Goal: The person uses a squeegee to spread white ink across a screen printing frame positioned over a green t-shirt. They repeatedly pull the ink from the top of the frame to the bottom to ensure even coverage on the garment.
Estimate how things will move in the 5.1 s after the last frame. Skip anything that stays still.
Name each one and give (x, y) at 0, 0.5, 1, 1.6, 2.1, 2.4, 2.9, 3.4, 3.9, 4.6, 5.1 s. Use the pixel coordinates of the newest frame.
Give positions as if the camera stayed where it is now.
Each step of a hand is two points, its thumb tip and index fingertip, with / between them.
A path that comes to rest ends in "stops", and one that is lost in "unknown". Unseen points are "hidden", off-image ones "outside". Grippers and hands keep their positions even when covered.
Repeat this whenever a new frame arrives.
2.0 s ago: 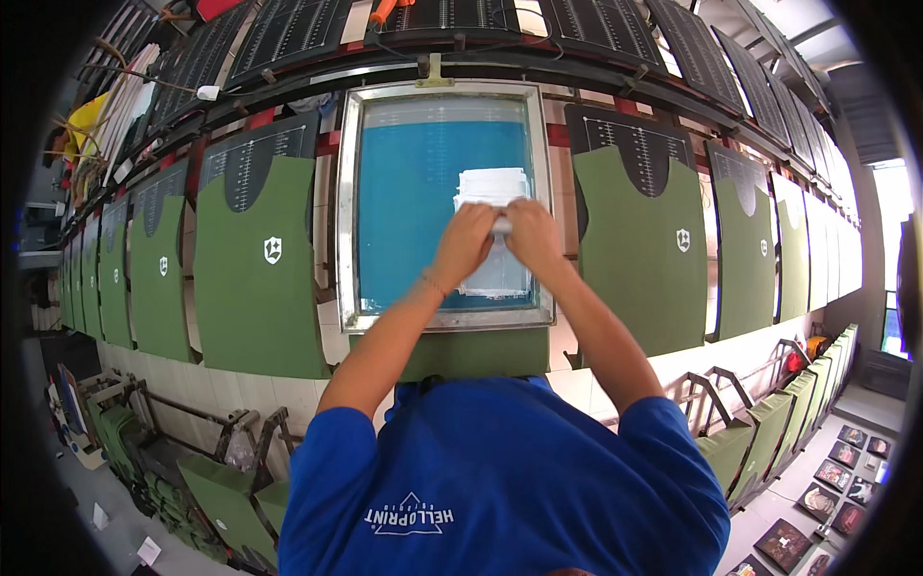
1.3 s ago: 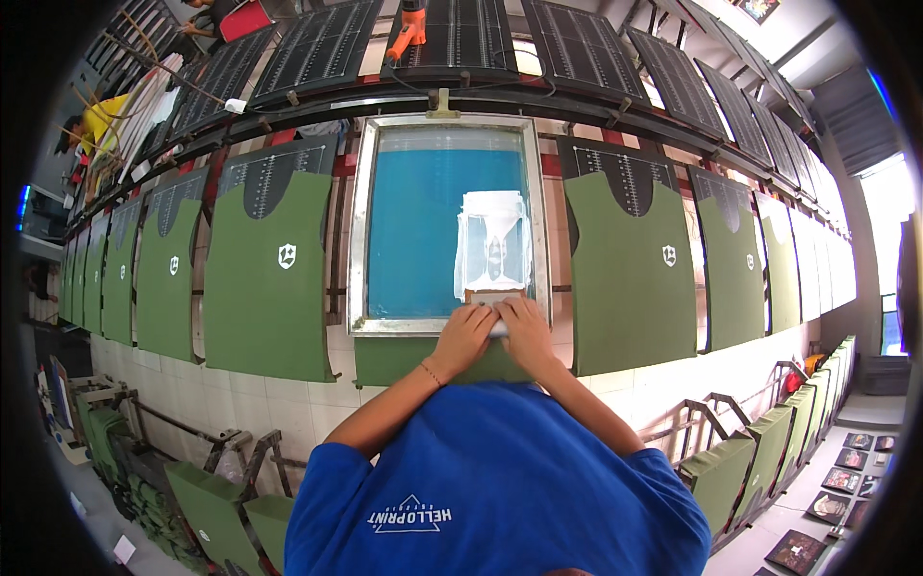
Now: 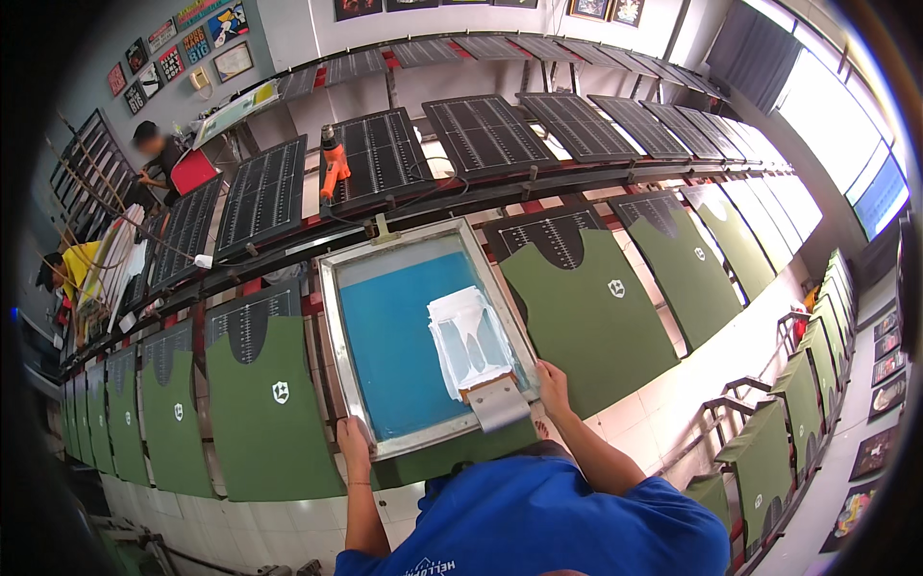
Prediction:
metal screen printing frame with blue mesh: (423, 334) (573, 293) (588, 281) (587, 279) (583, 282) (582, 282) (587, 281) (587, 280) (584, 281) (586, 281) (596, 278)
squeegee with metal handle: (496, 402) (496, 402) (496, 402) (496, 402) (496, 402) (496, 402) (496, 402) (628, 341) (612, 286) (624, 327) (618, 309)
left hand: (350, 416)/(356, 422) (510, 371)/(507, 375) (529, 352)/(527, 359) (520, 359)/(523, 361) (514, 367)/(517, 369) (515, 364)/(520, 367) (555, 371)/(555, 374) (641, 370)/(639, 379) (632, 351)/(640, 358) (639, 350)/(645, 359) (631, 310)/(632, 299)
right hand: (540, 365)/(534, 363) (662, 324)/(654, 324) (666, 304)/(657, 308) (669, 304)/(659, 305) (661, 312)/(652, 315) (660, 310)/(652, 320) (664, 303)/(651, 309) (650, 344)/(646, 323) (639, 283)/(635, 276) (650, 325)/(642, 313) (640, 305)/(633, 298)

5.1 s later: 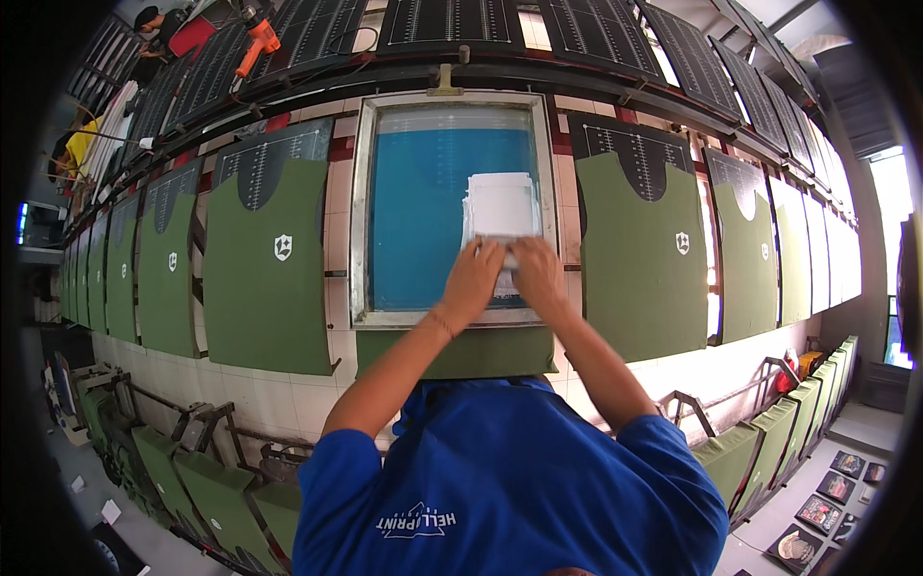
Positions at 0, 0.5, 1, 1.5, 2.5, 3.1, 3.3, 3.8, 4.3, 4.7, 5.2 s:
metal screen printing frame with blue mesh: (453, 207) (453, 207) (453, 207) (453, 207) (453, 207) (453, 207) (453, 207) (459, 208) (563, 216) (655, 222) (654, 215)
squeegee with metal handle: (506, 253) (508, 262) (505, 273) (507, 210) (506, 191) (504, 295) (691, 297) stops
left hand: (493, 266)/(501, 253) (496, 280)/(505, 259) (493, 287)/(503, 266) (495, 229)/(506, 210) (494, 213)/(506, 193) (488, 329)/(487, 305) (392, 279)/(376, 264) (358, 272)/(360, 279) (445, 284)/(445, 284) (570, 275)/(561, 274) (576, 267)/(565, 266)
right hand: (522, 264)/(512, 250) (526, 270)/(516, 257) (521, 282)/(511, 265) (524, 220)/(514, 210) (524, 206)/(512, 195) (516, 333)/(509, 304) (560, 294)/(565, 277) (568, 274)/(561, 270) (655, 291)/(647, 284) (713, 283)/(705, 279) (714, 272)/(706, 266)

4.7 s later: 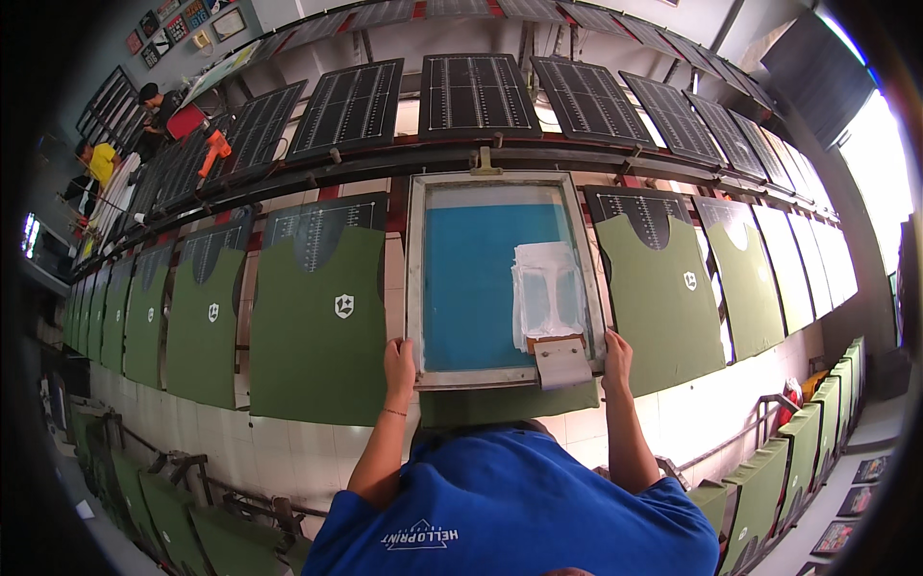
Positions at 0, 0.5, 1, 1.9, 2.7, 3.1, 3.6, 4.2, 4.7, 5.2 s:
squeegee with metal handle: (560, 360) (560, 360) (560, 360) (560, 360) (556, 338) (546, 255) (542, 282) (551, 340) (550, 272) (551, 338)
left hand: (406, 339)/(408, 340) (409, 331)/(410, 332) (393, 336)/(405, 337) (394, 340)/(398, 342) (539, 377)/(545, 385) (537, 368)/(547, 377) (536, 368)/(546, 378) (543, 360)/(545, 342) (540, 287)/(548, 270) (544, 352)/(550, 333)
right hand: (607, 332)/(601, 330) (606, 320)/(598, 315) (616, 322)/(603, 318) (604, 322)/(592, 322) (570, 357)/(564, 336) (559, 266)/(555, 256) (554, 293)/(551, 282) (562, 349)/(555, 336) (563, 279)/(554, 274) (563, 346)/(555, 335)

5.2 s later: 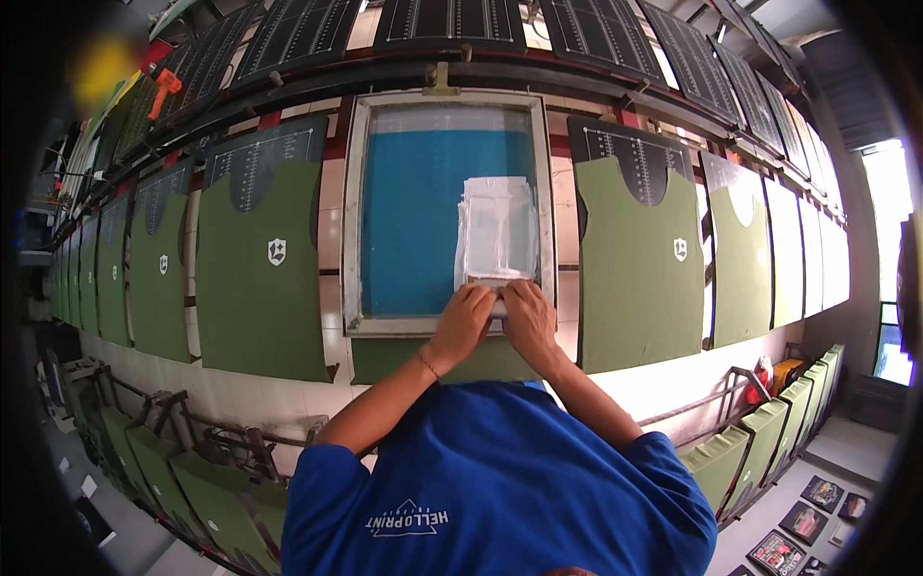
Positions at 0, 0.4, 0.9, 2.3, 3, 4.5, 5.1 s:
metal screen printing frame with blue mesh: (448, 210) (448, 210) (448, 210) (448, 210) (448, 210) (466, 212) (650, 227)
squeegee with metal handle: (499, 298) (503, 204) (481, 305) (504, 217) (495, 285) (680, 303) (680, 303)
left hand: (489, 313)/(497, 293) (493, 221)/(502, 206) (464, 333)/(478, 311) (495, 228)/(508, 209) (487, 315)/(499, 294) (348, 282)/(353, 289) (560, 281)/(553, 288)
right hand: (513, 307)/(505, 293) (523, 214)/(513, 206) (492, 323)/(485, 308) (522, 220)/(514, 214) (513, 310)/(506, 290) (576, 280)/(565, 283) (707, 288)/(697, 290)

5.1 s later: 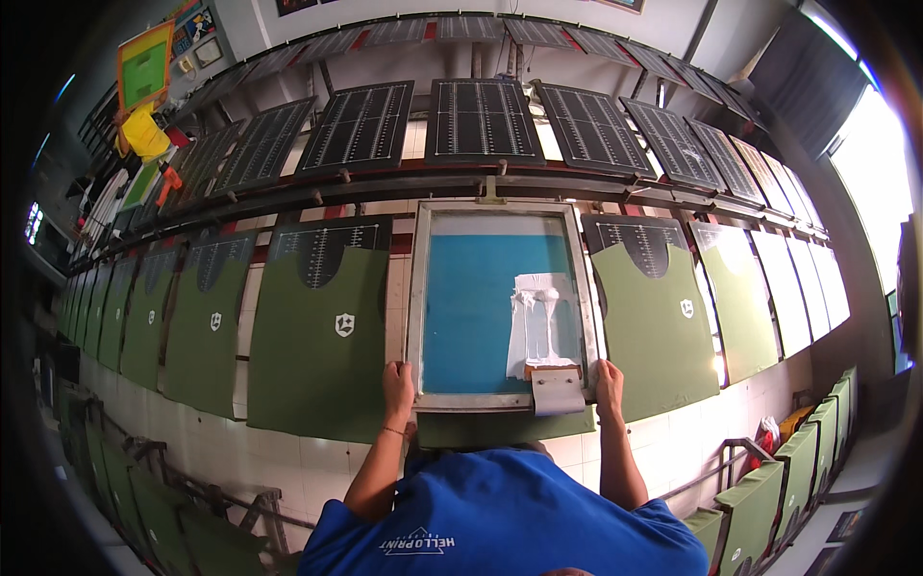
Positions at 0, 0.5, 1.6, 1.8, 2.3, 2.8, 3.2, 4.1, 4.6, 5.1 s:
squeegee with metal handle: (555, 389) (555, 389) (555, 389) (555, 389) (555, 374) (553, 353) (538, 274) (548, 373) (547, 286) (549, 376)
left hand: (405, 362)/(405, 369) (410, 352)/(410, 365) (397, 360)/(403, 365) (399, 356)/(399, 357) (515, 409)/(518, 409) (541, 390)/(550, 403) (533, 392)/(545, 404) (541, 395)/(538, 378) (539, 296)/(545, 283) (539, 390)/(549, 372)
right hand: (600, 359)/(591, 364) (599, 344)/(590, 347) (591, 349)/(584, 353) (591, 346)/(585, 348) (560, 400)/(567, 370) (571, 358)/(565, 346) (554, 281)/(549, 272) (563, 384)/(555, 366) (562, 290)/(554, 286) (564, 382)/(555, 369)

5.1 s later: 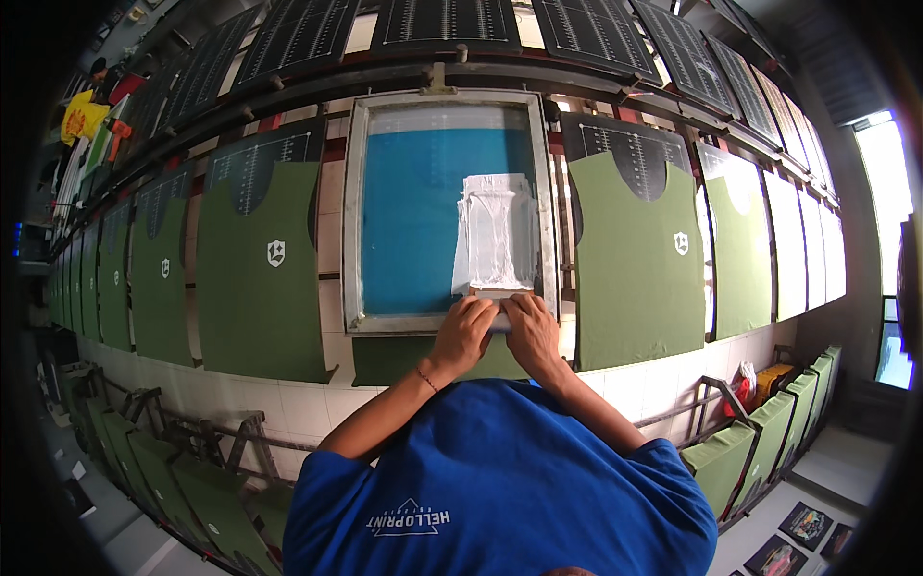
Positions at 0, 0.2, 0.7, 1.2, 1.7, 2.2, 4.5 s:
metal screen printing frame with blue mesh: (448, 209) (448, 209) (448, 209) (448, 209) (448, 209) (448, 209) (649, 214)
squeegee with metal handle: (499, 308) (501, 253) (505, 272) (499, 289) (506, 189) (500, 296) (677, 290)
left hand: (486, 326)/(497, 305) (489, 267)/(497, 246) (490, 289)/(502, 266) (484, 306)/(495, 286) (495, 204)/(503, 189) (489, 325)/(494, 306) (559, 267)/(552, 273)
right hand: (517, 317)/(506, 301) (517, 256)/(507, 248) (522, 282)/(511, 268) (513, 300)/(504, 283) (522, 197)/(516, 192) (515, 324)/(506, 297) (714, 274)/(705, 285)

